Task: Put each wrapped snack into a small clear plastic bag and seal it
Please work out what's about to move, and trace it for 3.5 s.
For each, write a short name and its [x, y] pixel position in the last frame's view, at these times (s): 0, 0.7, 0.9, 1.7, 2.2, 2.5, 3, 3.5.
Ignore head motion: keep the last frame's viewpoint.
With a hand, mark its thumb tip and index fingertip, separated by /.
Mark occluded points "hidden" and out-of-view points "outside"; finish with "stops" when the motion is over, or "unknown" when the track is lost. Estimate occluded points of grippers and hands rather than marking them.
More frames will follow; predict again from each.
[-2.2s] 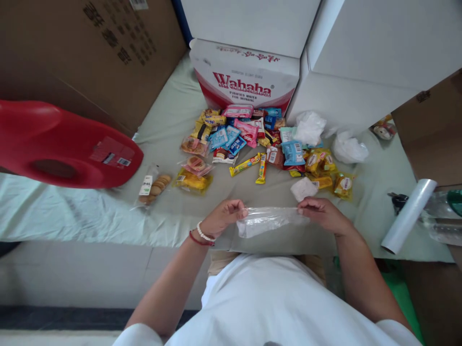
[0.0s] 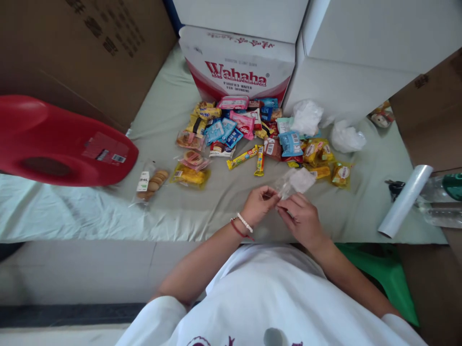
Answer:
clear plastic bag: [284, 190] [259, 199] [255, 200] [269, 202] [266, 207] [260, 213] [257, 214] [258, 216]
light blue snack packet: [290, 144] [290, 144] [290, 144] [290, 144] [291, 137] [256, 200] stops
left hand: [285, 194]/[277, 198] [229, 182]/[225, 184] [220, 180]/[216, 181] [243, 202]/[243, 191] [251, 211]/[245, 186] [243, 204]/[243, 186] [226, 219]/[239, 216] [228, 243]/[235, 234]
right hand: [278, 206]/[275, 209] [290, 192]/[291, 192] [288, 192]/[292, 195] [308, 191]/[310, 199] [293, 146]/[300, 134] [267, 205]/[255, 190] [284, 239]/[278, 239] [284, 239]/[284, 236]

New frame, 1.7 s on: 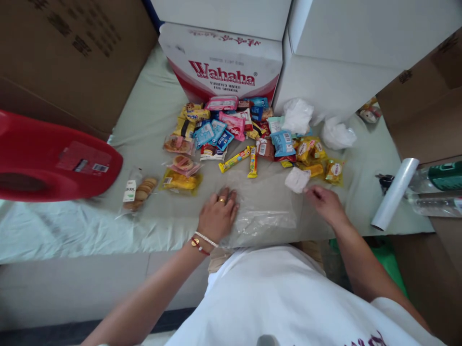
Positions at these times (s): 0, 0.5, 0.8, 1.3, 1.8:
clear plastic bag: [264, 204] [262, 210] [256, 216] [252, 217] [254, 219]
light blue snack packet: [282, 143] [283, 137] [251, 203] [254, 203] [254, 203]
left hand: [238, 206]/[237, 194] [247, 215]/[239, 190] [238, 208]/[237, 189] [221, 225]/[235, 220] [224, 249]/[232, 239]
right hand: [303, 192]/[305, 199] [286, 147]/[292, 134] [263, 208]/[250, 193] [281, 241]/[275, 241] [281, 241]/[281, 238]

